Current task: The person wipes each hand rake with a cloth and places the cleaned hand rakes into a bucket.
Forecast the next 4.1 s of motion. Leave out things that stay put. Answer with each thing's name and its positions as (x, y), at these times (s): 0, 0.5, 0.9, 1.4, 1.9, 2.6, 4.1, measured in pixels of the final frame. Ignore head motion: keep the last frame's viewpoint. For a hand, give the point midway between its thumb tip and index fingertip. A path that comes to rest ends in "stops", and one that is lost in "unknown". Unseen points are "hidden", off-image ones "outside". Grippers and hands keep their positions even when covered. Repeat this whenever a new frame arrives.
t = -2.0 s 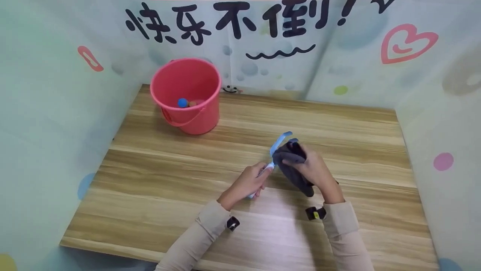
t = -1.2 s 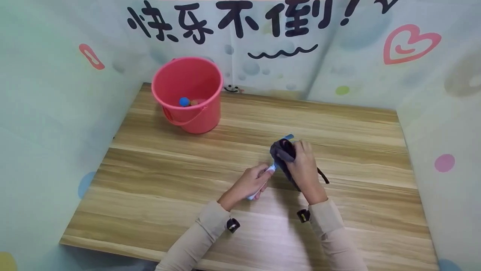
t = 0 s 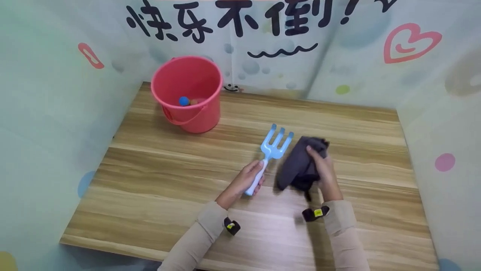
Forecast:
dark gray cloth: (301, 163) (281, 177) (287, 173) (298, 168) (297, 166) (283, 176) (284, 169)
right hand: (307, 140) (287, 155) (295, 152) (307, 151) (308, 150) (291, 156) (297, 150)

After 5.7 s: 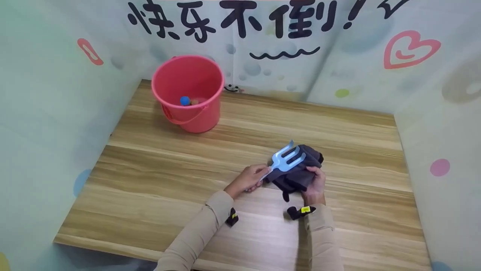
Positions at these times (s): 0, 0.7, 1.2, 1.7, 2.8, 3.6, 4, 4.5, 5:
dark gray cloth: (297, 171) (288, 179) (282, 184) (290, 173) (281, 183) (284, 181) (293, 173) (302, 170) (284, 180)

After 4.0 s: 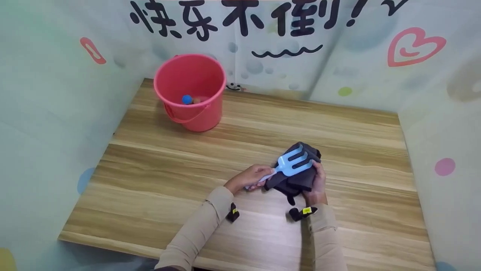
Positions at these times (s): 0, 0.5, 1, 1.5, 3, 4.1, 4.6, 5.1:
light blue hand rake: (276, 170) (276, 172) (272, 164) (274, 167) (275, 171) (269, 167) stops
dark gray cloth: (295, 172) (304, 169) (287, 179) (286, 181) (286, 186) (293, 175) (300, 170) (319, 161)
left hand: (270, 170) (270, 172) (267, 164) (269, 167) (268, 171) (263, 168) (262, 168) (258, 167)
right hand: (308, 152) (315, 150) (297, 151) (293, 156) (296, 169) (302, 155) (302, 149) (323, 139)

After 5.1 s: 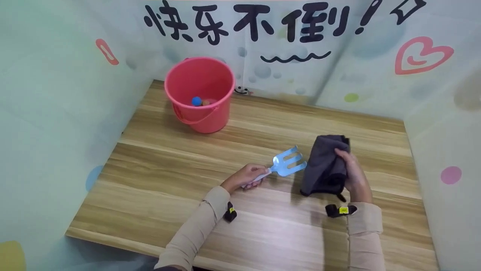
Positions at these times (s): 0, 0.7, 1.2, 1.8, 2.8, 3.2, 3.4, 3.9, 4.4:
dark gray cloth: (325, 166) (287, 177) (302, 168) (310, 156) (275, 160) (277, 153) (280, 152) (286, 152) (311, 146)
right hand: (329, 144) (293, 153) (301, 146) (309, 137) (275, 155) (280, 148) (284, 145) (290, 145) (313, 138)

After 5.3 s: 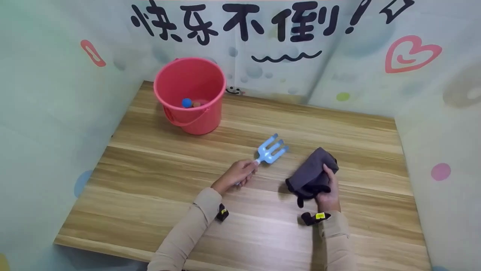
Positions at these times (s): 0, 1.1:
light blue hand rake: (259, 160) (202, 90)
left hand: (255, 162) (200, 93)

